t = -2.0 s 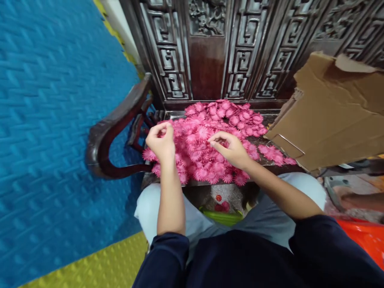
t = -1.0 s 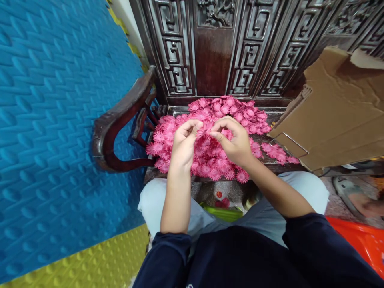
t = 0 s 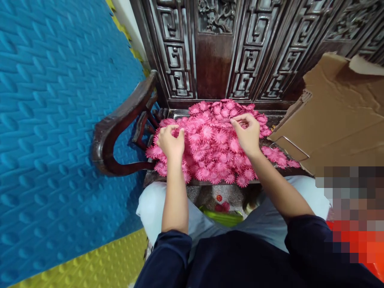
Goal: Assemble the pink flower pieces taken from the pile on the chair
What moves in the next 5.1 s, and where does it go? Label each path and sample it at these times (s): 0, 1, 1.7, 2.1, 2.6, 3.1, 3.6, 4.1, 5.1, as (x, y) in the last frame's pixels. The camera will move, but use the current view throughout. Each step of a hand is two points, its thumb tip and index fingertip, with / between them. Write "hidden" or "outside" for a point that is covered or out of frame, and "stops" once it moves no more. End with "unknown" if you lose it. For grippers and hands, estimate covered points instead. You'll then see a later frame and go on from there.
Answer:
left hand: (181, 131)/(179, 129) (182, 126)/(185, 127) (217, 179)/(211, 177) (218, 173)/(211, 172) (220, 174)/(215, 172) (231, 181)/(229, 178) (248, 191)/(251, 189) (248, 185)/(249, 180) (261, 161)/(261, 160)
right hand: (234, 120)/(234, 121) (220, 136)/(223, 131) (258, 170)/(261, 166) (250, 164)/(261, 160) (264, 167)/(269, 162) (268, 164)/(267, 159) (256, 133)/(252, 130) (251, 135)/(250, 130) (265, 125)/(265, 129)

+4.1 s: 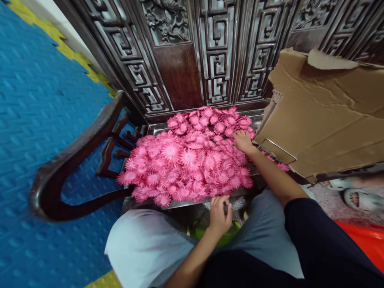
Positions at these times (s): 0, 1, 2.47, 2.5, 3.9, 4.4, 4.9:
pink layered flower piece: hidden (243, 136) (212, 180) stops
left hand: (229, 205)/(230, 199) (229, 185)/(232, 182) (209, 183)/(210, 180) (210, 183)/(210, 180) (210, 184)/(210, 186) (213, 184)/(212, 182) (209, 182)/(211, 181)
right hand: (234, 142)/(233, 136) (241, 134)/(242, 137) (213, 183)/(212, 182) (213, 184)/(213, 182) (211, 184)/(211, 181) (212, 183)/(213, 182) (213, 180)/(214, 180)

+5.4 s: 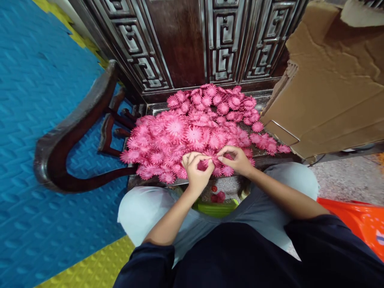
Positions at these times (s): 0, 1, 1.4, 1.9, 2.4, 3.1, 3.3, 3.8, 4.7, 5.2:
pink layered flower piece: (214, 158) (215, 158) (215, 156) (211, 161) (202, 153) hidden hidden hidden hidden hidden
small stack of pink flower pieces: hidden hidden hidden hidden (269, 118) (216, 157) stops
left hand: (209, 159)/(210, 160) (213, 159)/(213, 160) (213, 158)/(212, 161) (213, 159)/(211, 162) (201, 157)/(199, 160) (210, 157)/(206, 153) (211, 158)/(208, 155) (211, 157)/(213, 155) (214, 159)/(213, 159) (213, 159)/(213, 160)
right hand: (217, 158)/(217, 158) (216, 162)/(216, 156) (217, 158)/(218, 156) (224, 153)/(226, 154) (261, 123)/(258, 122) (225, 153)/(221, 157) (222, 151)/(215, 149) (219, 156)/(222, 158) (218, 159)/(218, 159) (219, 159)/(218, 160)

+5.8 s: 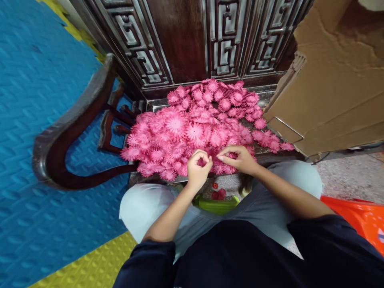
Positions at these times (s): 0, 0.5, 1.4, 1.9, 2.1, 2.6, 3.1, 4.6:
left hand: (211, 157)/(208, 163) (215, 157)/(207, 152) (216, 157)/(216, 157) (216, 158)/(216, 158) (217, 159)/(215, 158) (218, 158)/(217, 160) (217, 157)/(217, 158) (217, 158)/(212, 161)
right hand: (218, 159)/(218, 160) (218, 157)/(215, 147) (220, 157)/(219, 158) (220, 157)/(220, 159) (219, 158)/(218, 160) (221, 159)/(220, 160) (219, 159)/(218, 160) (219, 162)/(218, 164)

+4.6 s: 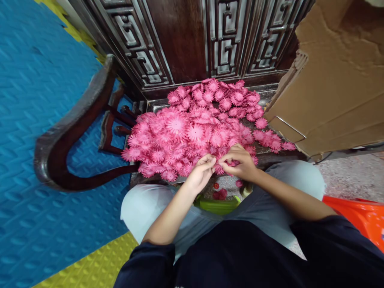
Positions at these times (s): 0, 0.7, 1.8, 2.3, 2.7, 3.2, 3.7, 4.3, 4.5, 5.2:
small stack of pink flower pieces: (218, 163) (204, 153) hidden hidden hidden hidden hidden hidden hidden hidden
pink spiky flower piece: hidden hidden hidden hidden hidden hidden (228, 143) (223, 151) (225, 152) (224, 155)
left hand: (218, 158)/(213, 161) (193, 150)/(191, 155) (178, 146)/(173, 150) (144, 139)/(144, 138) (144, 145)/(131, 138) (155, 149)/(135, 145) (228, 151)/(227, 146) (218, 150)/(221, 147) (221, 152)/(224, 148) (217, 157)/(222, 154)
right hand: (220, 162)/(219, 164) (230, 154)/(232, 155) (243, 140)/(250, 143) (251, 132)/(255, 137) (260, 138)/(263, 143) (248, 134)/(241, 143) (229, 144)/(227, 139) (231, 154)/(226, 151) (228, 156)/(226, 150) (227, 161)/(224, 153)

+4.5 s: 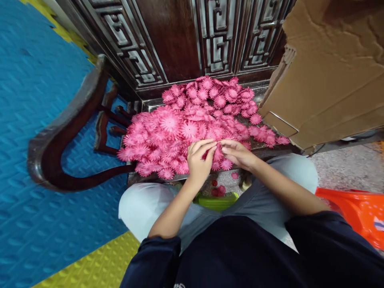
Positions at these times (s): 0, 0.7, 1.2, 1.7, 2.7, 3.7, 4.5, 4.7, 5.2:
pink spiky flower piece: (218, 147) (218, 150) (217, 150) (217, 150) (220, 151) (222, 153) (222, 153) (222, 153) (226, 144)
left hand: (215, 147)/(217, 144) (211, 152)/(216, 150) (213, 150)/(214, 149) (213, 149)/(215, 148) (216, 151)/(218, 150) (219, 149)/(216, 149) (219, 151)/(218, 151) (220, 155)/(219, 153) (192, 146)/(191, 144)
right hand: (222, 151)/(219, 145) (220, 156)/(218, 148) (220, 154)/(217, 145) (221, 152)/(215, 143) (219, 149)/(219, 148) (220, 148)/(221, 148) (220, 147)/(221, 147) (222, 147)/(224, 146) (228, 139)/(231, 139)

